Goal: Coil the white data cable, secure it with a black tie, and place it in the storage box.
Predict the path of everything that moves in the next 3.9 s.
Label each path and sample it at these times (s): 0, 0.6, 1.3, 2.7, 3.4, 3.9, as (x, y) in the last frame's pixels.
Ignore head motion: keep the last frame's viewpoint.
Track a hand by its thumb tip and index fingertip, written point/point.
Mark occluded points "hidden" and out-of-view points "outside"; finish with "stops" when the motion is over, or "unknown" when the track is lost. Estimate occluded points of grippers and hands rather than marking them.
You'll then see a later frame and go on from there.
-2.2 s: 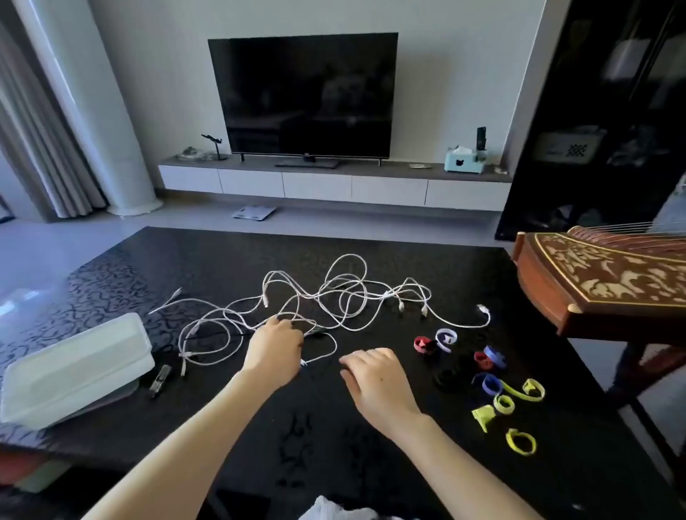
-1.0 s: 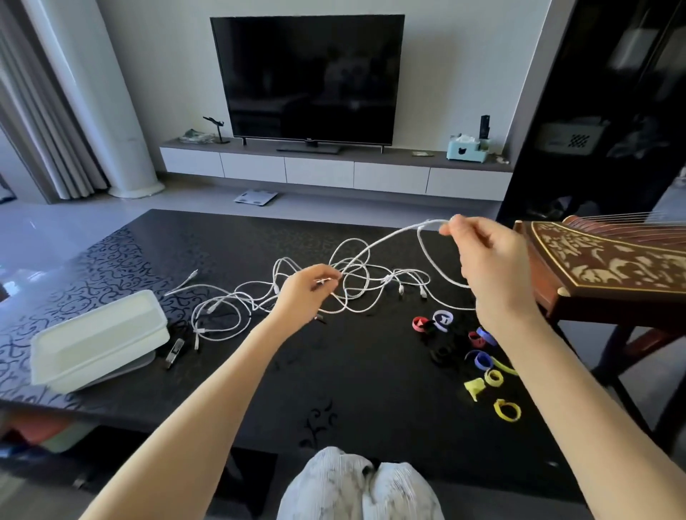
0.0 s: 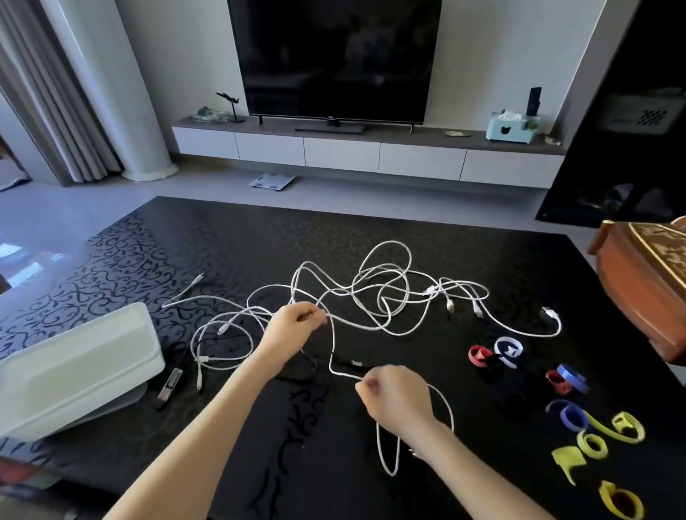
white data cable: (348, 374) (348, 363) (386, 108) (426, 457) (426, 391) (410, 456)
left hand: (324, 312)/(327, 324) (315, 351)/(316, 358) (298, 343)/(300, 351) (427, 349)/(416, 408) (336, 274)/(367, 243) (377, 234)/(396, 231)
right hand: (361, 378)/(363, 387) (330, 305)/(336, 315) outside (445, 361)/(442, 276) (431, 424)/(414, 448) (447, 500)/(420, 472)

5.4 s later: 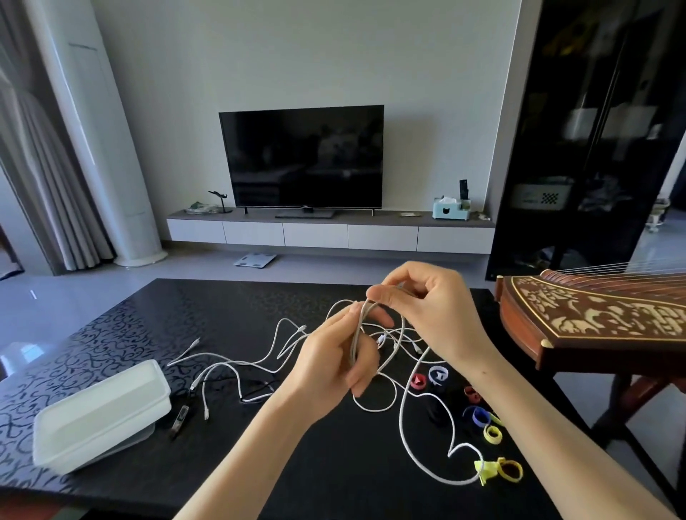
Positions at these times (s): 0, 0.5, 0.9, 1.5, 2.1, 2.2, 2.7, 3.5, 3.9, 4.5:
white data cable: (386, 359) (352, 293) (324, 297) (338, 323) (313, 302) (338, 324) (355, 312) (365, 342) (344, 319) (336, 311)
left hand: (358, 304)/(391, 326) (318, 277)/(345, 255) (346, 307)/(347, 258) (319, 311)/(357, 301) (338, 312)/(342, 280) (350, 328)/(356, 318) (344, 293)/(376, 278) (364, 328)/(384, 354) (318, 291)/(336, 298) (313, 274)/(314, 286)
right hand: (366, 288)/(376, 295) (387, 333)/(372, 333) (336, 386)/(322, 382) (371, 295)/(365, 298) (368, 356)/(362, 360) (384, 314)/(385, 322) (365, 315)/(363, 329) (388, 330)/(384, 327) (402, 308)/(405, 328) (367, 336)/(344, 346)

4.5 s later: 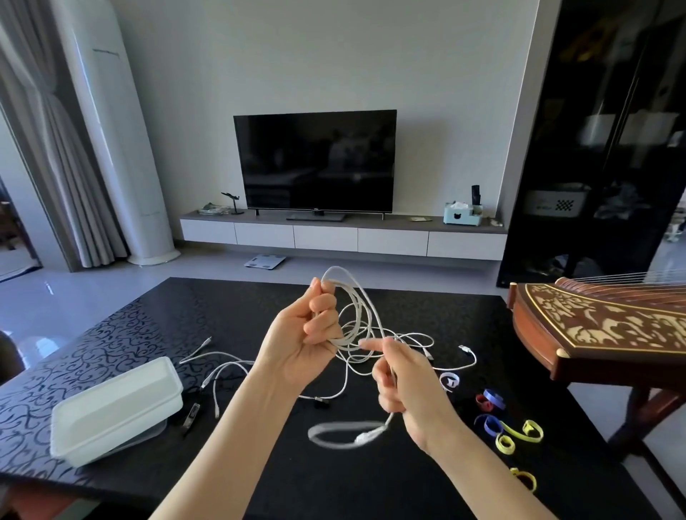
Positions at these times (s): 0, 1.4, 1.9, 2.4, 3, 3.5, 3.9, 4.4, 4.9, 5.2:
white data cable: (352, 313) (341, 316) (352, 306) (372, 354) (334, 314) (342, 326) (382, 395) (368, 346) (376, 343) (381, 364)
left hand: (330, 275)/(331, 288) (312, 281)/(332, 300) (357, 310)/(377, 310) (369, 343)/(371, 378) (305, 286)/(307, 296) (355, 318)/(363, 338) (379, 371)/(393, 400) (351, 324)/(360, 335) (354, 331)/(356, 350) (354, 364)/(384, 362)
right hand: (382, 339)/(358, 348) (382, 353)/(374, 366) (346, 380)/(352, 390) (408, 351)/(411, 346) (407, 372)/(404, 378) (390, 436)/(368, 429) (419, 346)/(413, 346) (400, 352)/(377, 348) (395, 344)/(385, 363) (408, 342)/(389, 341)

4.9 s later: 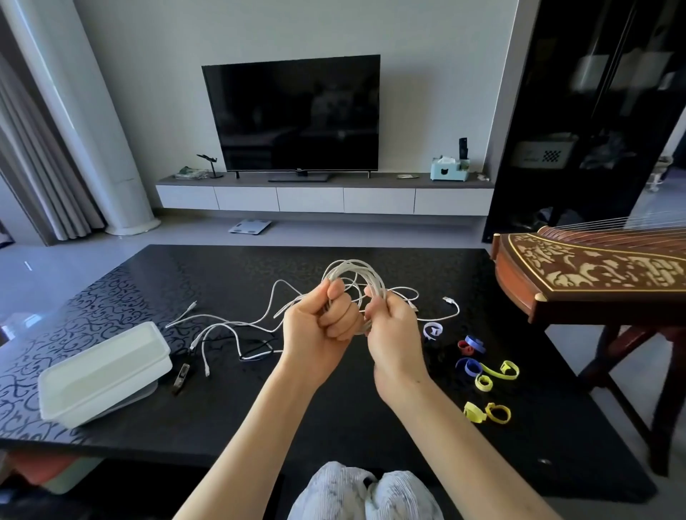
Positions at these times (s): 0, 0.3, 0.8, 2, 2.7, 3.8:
white data cable: (355, 292) (362, 313) (387, 384) (357, 361) (371, 347) (377, 353)
black hook-and-loop tie: hidden hidden hidden (423, 332) hidden (399, 338)
left hand: (332, 280)/(334, 299) (334, 314)/(364, 310) (387, 332)/(392, 356) (347, 335)/(356, 349) (368, 321)/(363, 324) (385, 321)/(392, 326)
right hand: (375, 293)/(365, 311) (389, 291)/(370, 291) (395, 355)/(382, 351) (427, 327)/(431, 336) (399, 334)/(392, 347) (414, 322)/(396, 310)

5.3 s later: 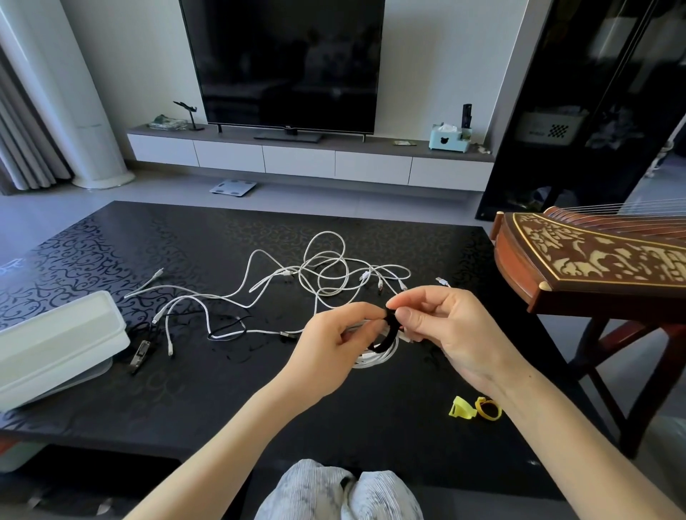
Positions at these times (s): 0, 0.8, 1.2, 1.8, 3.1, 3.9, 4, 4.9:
white data cable: (373, 343) (377, 378) (377, 376) (382, 375) (387, 416) (411, 385) (411, 387) (411, 414)
black hook-and-loop tie: (389, 329) (397, 330) (403, 325) (391, 340) (398, 378) (416, 356) (424, 360) (424, 368)
left hand: (381, 322)/(396, 323) (383, 353)/(397, 357) (386, 324)/(397, 354) (386, 324)/(390, 358) (388, 347)/(385, 380) (417, 366)/(406, 377) (429, 370)/(423, 384) (409, 351)/(402, 376)
right hand: (391, 312)/(384, 306) (415, 275)/(413, 284) (441, 270)/(435, 278) (401, 318)/(392, 313) (399, 362)/(390, 361) (434, 329)/(405, 340) (420, 339)/(401, 338) (426, 355)/(410, 316)

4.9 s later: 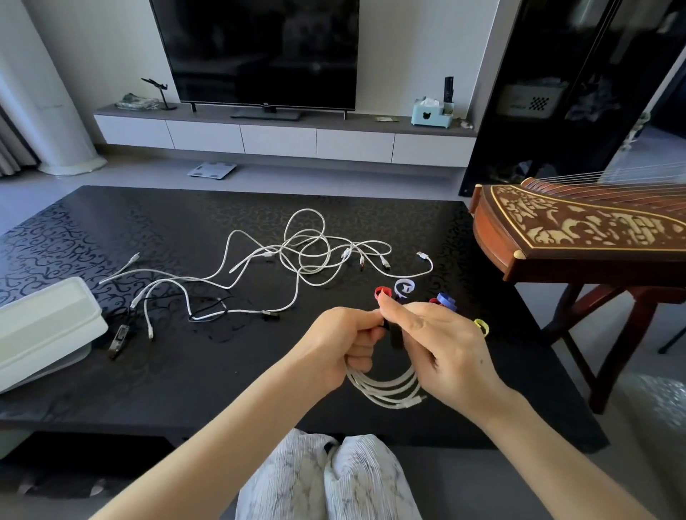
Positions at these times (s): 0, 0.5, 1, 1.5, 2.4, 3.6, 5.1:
white data cable: (383, 377) (376, 360) (378, 360) (366, 381) (359, 332) (340, 349) (361, 342)
black hook-and-loop tie: (394, 333) (392, 327) (394, 324) (389, 328) (385, 334) (331, 364) (360, 370)
black hook-and-loop tie: hidden hidden hidden (420, 309) (420, 309) (391, 301) (388, 310)
left hand: (383, 319)/(374, 341) (389, 308)/(370, 341) (387, 314)/(378, 351) (377, 324)/(371, 341) (344, 323)/(348, 334) (342, 306)/(348, 316) (344, 298)/(355, 300)
right hand: (398, 321)/(380, 284) (376, 338)/(364, 326) (395, 325)/(377, 292) (381, 335)/(371, 286) (399, 321)/(387, 323) (400, 302)/(396, 306) (369, 314)/(375, 307)

